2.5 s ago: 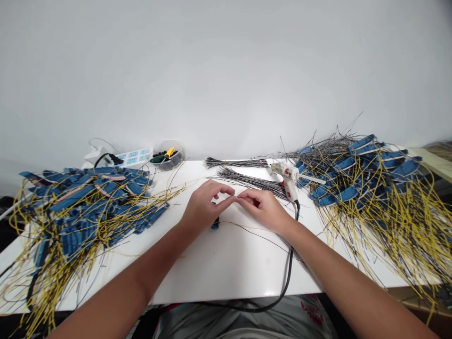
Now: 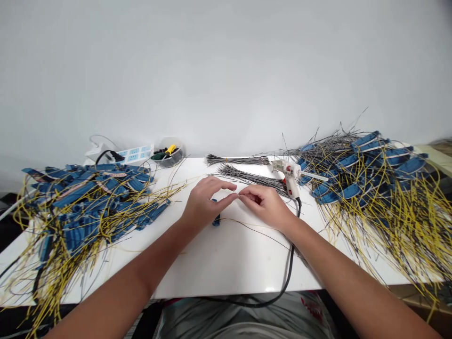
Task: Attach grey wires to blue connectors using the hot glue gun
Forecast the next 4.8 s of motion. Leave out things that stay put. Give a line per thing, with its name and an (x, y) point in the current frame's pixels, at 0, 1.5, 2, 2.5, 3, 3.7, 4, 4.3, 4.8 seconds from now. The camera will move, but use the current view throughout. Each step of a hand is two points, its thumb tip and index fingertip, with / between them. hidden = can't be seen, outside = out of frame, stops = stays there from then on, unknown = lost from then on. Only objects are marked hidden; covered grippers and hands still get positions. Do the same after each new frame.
blue connector with yellow leads: (217, 219) (217, 219) (215, 211) (234, 196) (234, 200) (237, 199) (237, 201) (244, 192) (231, 199)
thin grey wire: hidden (266, 124) (235, 189) hidden hidden hidden hidden hidden hidden
left hand: (237, 195)/(236, 190) (227, 204)/(203, 206) (228, 221)/(216, 218) (245, 201)/(244, 206) (241, 198)/(245, 200) (242, 198)/(249, 194) (242, 198)/(249, 198) (247, 202)/(251, 203) (248, 199)/(242, 196)
right hand: (242, 198)/(240, 201) (284, 148)/(280, 155) (240, 190)/(241, 192) (251, 193)/(252, 200) (245, 207)/(251, 217) (250, 203)/(255, 213) (253, 198)/(257, 207) (258, 191)/(260, 200) (256, 219)/(258, 227)

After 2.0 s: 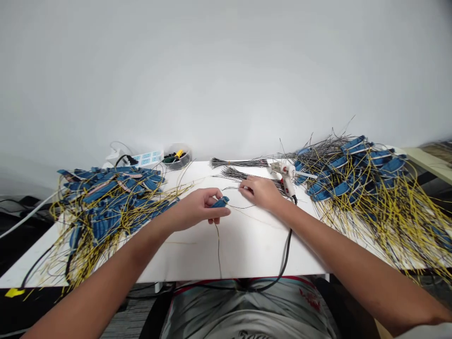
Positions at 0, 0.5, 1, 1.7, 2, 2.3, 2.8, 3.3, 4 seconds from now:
blue connector with yellow leads: (220, 202) (236, 191) (237, 196) (239, 195) (238, 197) (244, 189) (234, 194) (251, 197) (242, 192)
thin grey wire: (237, 188) hidden hidden hidden hidden hidden hidden (290, 240) (252, 238)
left hand: (231, 212)/(221, 211) (246, 196)/(245, 201) (242, 194)/(246, 197) (243, 194)/(249, 192) (243, 195)/(249, 195) (248, 198)/(251, 199) (248, 194)/(243, 193) (255, 220)/(256, 196) (250, 198)/(248, 199)
right hand: (242, 189)/(242, 191) (251, 190)/(252, 197) (246, 202)/(251, 211) (250, 199)/(255, 208) (252, 194)/(256, 203) (257, 188)/(259, 197) (255, 209)/(256, 216) (268, 200)/(276, 209) (252, 198)/(254, 209)

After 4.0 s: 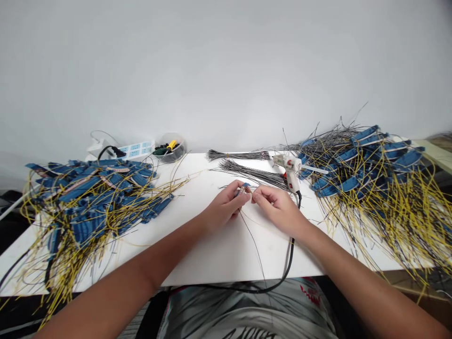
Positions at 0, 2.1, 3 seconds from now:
blue connector with yellow leads: (244, 189) (233, 187) (230, 191)
white hot glue gun: (290, 169) hidden (276, 195)
thin grey wire: (254, 239) (245, 255) (232, 257)
left hand: (252, 195)/(249, 196) (245, 188)/(235, 198) (232, 185)/(238, 193)

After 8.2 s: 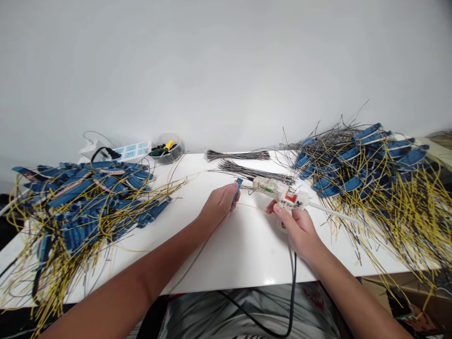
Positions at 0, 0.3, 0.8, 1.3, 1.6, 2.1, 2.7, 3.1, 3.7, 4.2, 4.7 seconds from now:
blue connector with yellow leads: (237, 189) (235, 193) (219, 231) (203, 217) (220, 215) (230, 199) (230, 196) (228, 196) (231, 191) stops
white hot glue gun: (284, 194) (314, 180) (298, 170) (310, 184) stops
thin grey wire: (194, 260) (169, 227) (154, 319) (124, 291) (149, 298) (160, 237) (171, 235) (175, 248) (180, 261) (220, 250) (212, 252)
thin grey wire: hidden hidden (247, 190) (247, 190) (224, 189) (245, 179) hidden hidden (243, 189) stops
left hand: (237, 183)/(236, 202) (239, 182)/(234, 201) (222, 225)/(221, 245) (205, 209)/(206, 228) (220, 213)/(215, 233) (233, 189)/(232, 208) (232, 187)/(235, 201) (230, 188)/(234, 199) (232, 196)/(235, 199) (233, 198)/(235, 202) (238, 194)/(233, 205)
right hand: (276, 206)/(267, 208) (302, 188)/(289, 193) (293, 175)/(293, 181) (276, 192)/(274, 193) (228, 187)/(226, 188) (247, 179)/(245, 181) (269, 158)/(273, 166) (254, 174)/(255, 179) (242, 192)/(244, 194) stops

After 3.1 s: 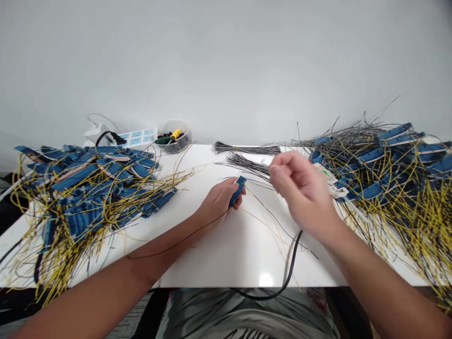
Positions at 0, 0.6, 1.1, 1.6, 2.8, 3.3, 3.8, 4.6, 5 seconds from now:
blue connector with yellow leads: (237, 191) (240, 185) (243, 187) (244, 186) (238, 202) (239, 201) (239, 201) (243, 195) (244, 195)
thin grey wire: (180, 242) (185, 257) (226, 247) (218, 250) (187, 253) (187, 251) (187, 251) (191, 236) (192, 235)
thin grey wire: hidden (255, 185) (254, 184) (254, 186) hidden hidden hidden (286, 214) (287, 215)
left hand: (240, 183)/(243, 194) (241, 191)/(244, 195) (242, 194)/(244, 198) (248, 189)/(242, 201) (241, 190)/(241, 192) (239, 190)/(241, 192) (238, 190)/(240, 191) (252, 187)/(251, 187) (254, 187)/(251, 188)
right hand: (274, 170)/(272, 175) (253, 187)/(254, 190) (253, 187)/(255, 190) (253, 187)/(255, 191) (249, 193)/(254, 200) (248, 193)/(255, 200) (248, 193)/(254, 200) (317, 191)/(327, 210) (316, 191)/(324, 213)

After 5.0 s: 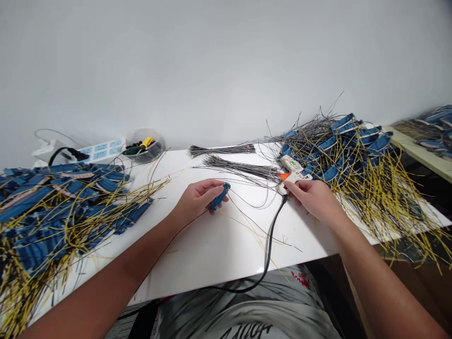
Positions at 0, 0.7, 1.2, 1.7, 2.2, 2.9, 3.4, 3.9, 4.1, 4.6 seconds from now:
blue connector with yellow leads: (220, 196) (219, 200) (219, 199) (219, 198) (218, 198) (221, 196) (216, 201) (210, 207) (211, 203) (214, 201)
white hot glue gun: (292, 175) (304, 165) (285, 141) (269, 155) (266, 159) (257, 160) stops
thin grey wire: (169, 245) (166, 252) (168, 251) (169, 250) (167, 253) (175, 262) (175, 262) (177, 264) (177, 264) (172, 254)
left hand: (227, 187)/(227, 189) (227, 190)/(228, 192) (227, 189)/(228, 192) (226, 188)/(228, 191) (225, 188)/(227, 191) (223, 194)/(226, 195) (225, 196)/(227, 182) (239, 225)/(234, 211) (236, 215)/(232, 212) (212, 179)/(211, 183)
right hand: (285, 183)/(295, 201) (292, 174)/(295, 187) (276, 157)/(275, 157) (267, 169)/(271, 173) (270, 172)/(276, 176) (325, 154)/(288, 177) (280, 164)/(236, 182) (263, 171)/(224, 201) (295, 164)/(262, 187) (283, 190)/(279, 185)

